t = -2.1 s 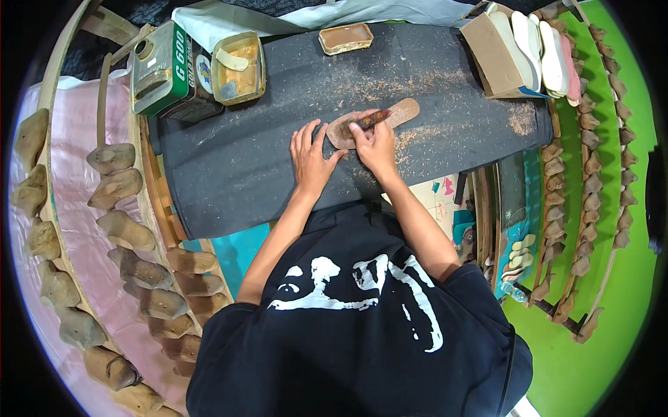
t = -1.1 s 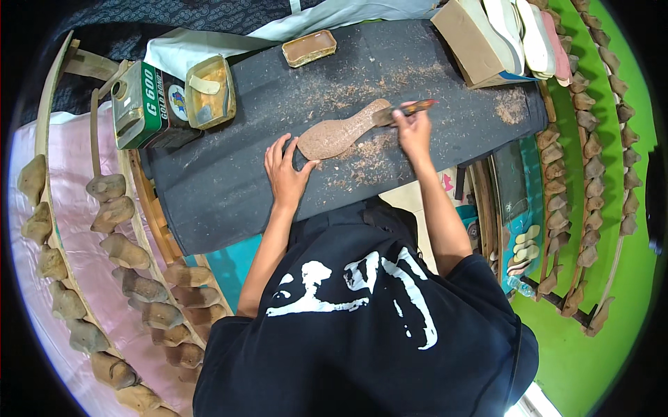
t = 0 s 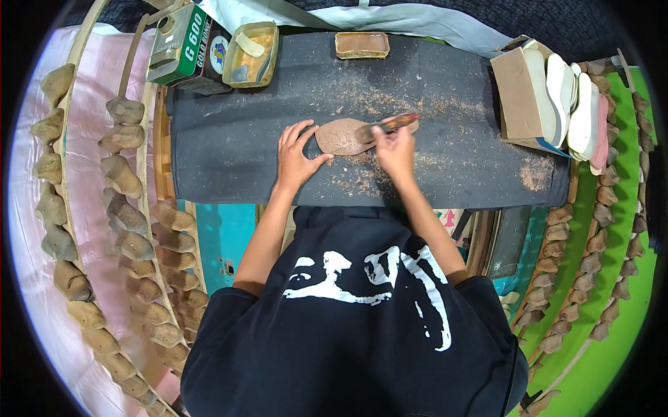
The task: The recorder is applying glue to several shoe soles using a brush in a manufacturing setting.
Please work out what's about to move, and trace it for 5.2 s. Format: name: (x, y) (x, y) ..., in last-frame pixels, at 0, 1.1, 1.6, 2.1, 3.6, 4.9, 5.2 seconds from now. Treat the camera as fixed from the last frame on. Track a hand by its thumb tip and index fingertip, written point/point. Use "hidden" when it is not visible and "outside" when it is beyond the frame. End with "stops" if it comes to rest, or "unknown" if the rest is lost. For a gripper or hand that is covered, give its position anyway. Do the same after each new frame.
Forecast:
glue brush with red-brown handle: (387, 126) (434, 122) (358, 128) (391, 116) (360, 124) (371, 122) (418, 104)
right hand: (376, 129)/(385, 124) (427, 119)/(435, 119) (340, 143)/(347, 136) (376, 118)/(385, 114) (348, 132)/(358, 129) (353, 135)/(361, 133) (403, 113)/(412, 109)

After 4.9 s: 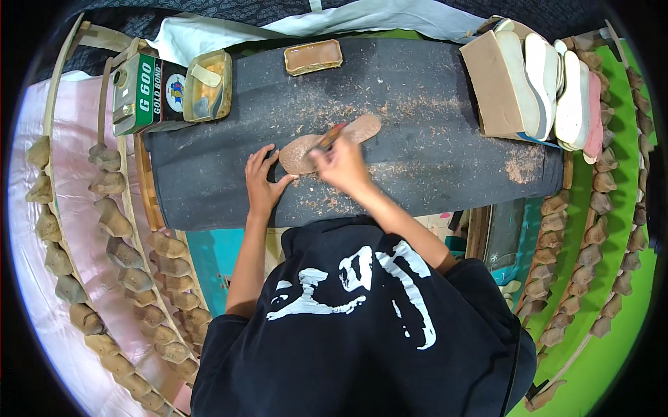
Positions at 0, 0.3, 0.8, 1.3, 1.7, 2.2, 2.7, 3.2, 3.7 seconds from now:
glue brush with red-brown handle: (326, 142) (374, 115) (361, 45) (350, 45) stops
brown and white shoe sole: (329, 144) (329, 144) (329, 144) (329, 144) (330, 148) (333, 154) (336, 167) (332, 168) (317, 233)
left hand: (294, 177)/(277, 153) (294, 178)/(277, 155) (294, 108)/(281, 92) (311, 101)/(292, 78) (289, 151)/(281, 140) (280, 156)/(285, 157) (283, 176)/(290, 180) (286, 183)/(283, 168) (301, 273)/(292, 260)
right hand: (314, 154)/(323, 149) (365, 122)/(374, 116) (355, 49)/(359, 46) (344, 56)/(355, 50) (379, 106)/(382, 100) (381, 136)/(386, 124) (406, 161)/(411, 154) (397, 176)/(399, 157) (366, 189)/(348, 185)

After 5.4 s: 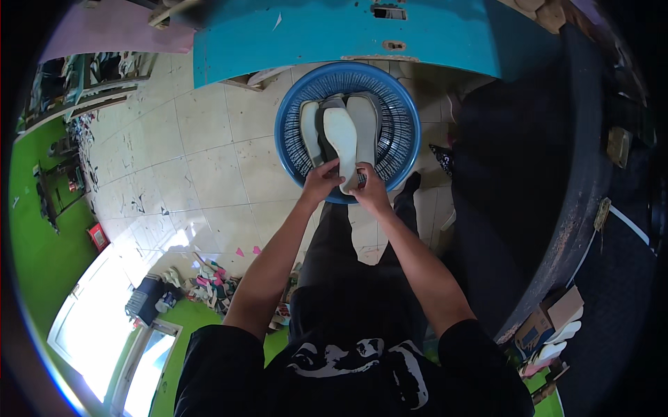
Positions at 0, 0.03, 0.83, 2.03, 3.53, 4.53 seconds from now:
brown and white shoe sole: (343, 144) (343, 145) (331, 133) hidden hidden hidden
pink and grey shoe sole: (567, 320) (567, 320) (567, 320) (567, 320) (567, 317) (576, 278)
left hand: (343, 181)/(339, 162) (344, 179)/(339, 161) (338, 175)/(327, 151) (556, 237)/(561, 232) (575, 299)/(583, 303) (587, 258)/(585, 246)
right hand: (349, 190)/(357, 164) (349, 189)/(357, 163) (340, 175)/(346, 162) (547, 246)/(553, 240) (551, 329)/(558, 331) (562, 292)/(567, 292)

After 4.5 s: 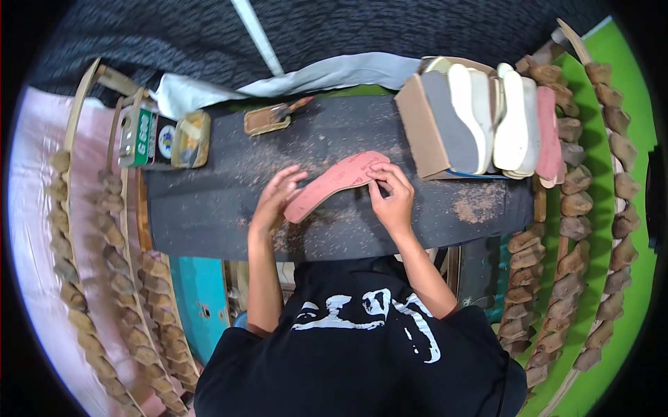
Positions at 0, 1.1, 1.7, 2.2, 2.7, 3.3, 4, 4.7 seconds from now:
glue brush with red-brown handle: (291, 108) (291, 108) (291, 108) (291, 108) (293, 109) (303, 147) (320, 181) (325, 174)
pink and grey shoe sole: (336, 180) (262, 210) (286, 204) (284, 204) (275, 199) stops
left hand: (295, 187)/(298, 167) (259, 204)/(257, 186) (266, 202)/(256, 201) (251, 205)/(251, 200) (266, 159)/(256, 134) (267, 189)/(262, 168) (278, 214)/(263, 189) (278, 214)/(263, 188)
right hand: (374, 182)/(372, 174) (300, 238)/(300, 214) (327, 197)/(337, 185) (325, 192)/(335, 183) (297, 111)/(305, 112) (328, 140)/(330, 139) (330, 173)/(333, 170) (328, 178)/(334, 168)

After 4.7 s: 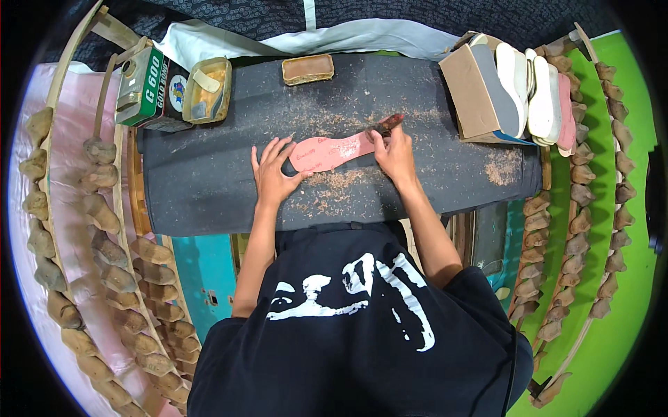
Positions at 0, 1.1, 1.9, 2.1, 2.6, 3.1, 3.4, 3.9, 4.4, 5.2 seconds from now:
glue brush with red-brown handle: (386, 126) (375, 142) (360, 124) (312, 148) (328, 121) (316, 129) (309, 126) (305, 131) (309, 138) (329, 143)
right hand: (374, 135)/(381, 124) (372, 143)/(380, 138) (347, 134)/(354, 125) (314, 151)/(320, 139) (318, 133)/(326, 124) (310, 136)/(319, 121) (300, 143)/(306, 123) (300, 147)/(307, 134) (306, 155)/(312, 142) (323, 154)/(332, 142)

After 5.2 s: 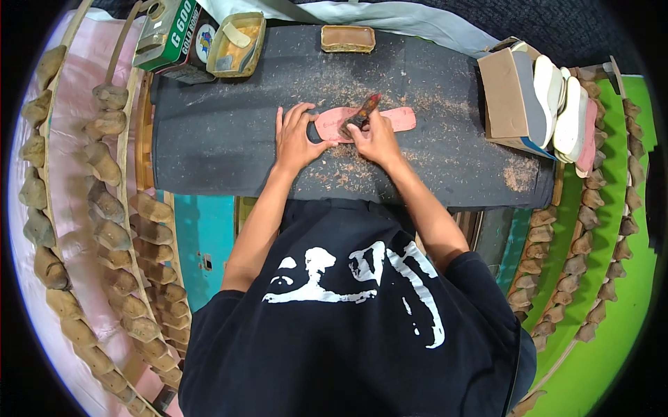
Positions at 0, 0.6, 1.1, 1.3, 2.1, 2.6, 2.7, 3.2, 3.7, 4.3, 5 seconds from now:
glue brush with red-brown handle: (361, 115) (394, 113) (371, 113) (377, 111) (334, 99) (320, 104) (321, 103) (319, 104) (327, 92) (329, 101) (329, 112)
left hand: (335, 144)/(317, 119) (335, 145)/(316, 119) (336, 145)/(316, 119) (335, 145)/(314, 120) (338, 145)/(317, 116) (337, 145)/(317, 114) (338, 145)/(316, 114) (338, 144)/(316, 113) (338, 144)/(313, 100) (338, 145)/(319, 113) (318, 127)/(321, 113)
right hand: (351, 125)/(362, 115) (377, 123)/(387, 115) (360, 120)/(370, 117) (364, 118)/(373, 115) (326, 115)/(335, 100) (322, 122)/(323, 104) (323, 121)/(322, 102) (323, 123)/(321, 104) (325, 108)/(331, 88) (326, 120)/(333, 107) (333, 129)/(338, 112)

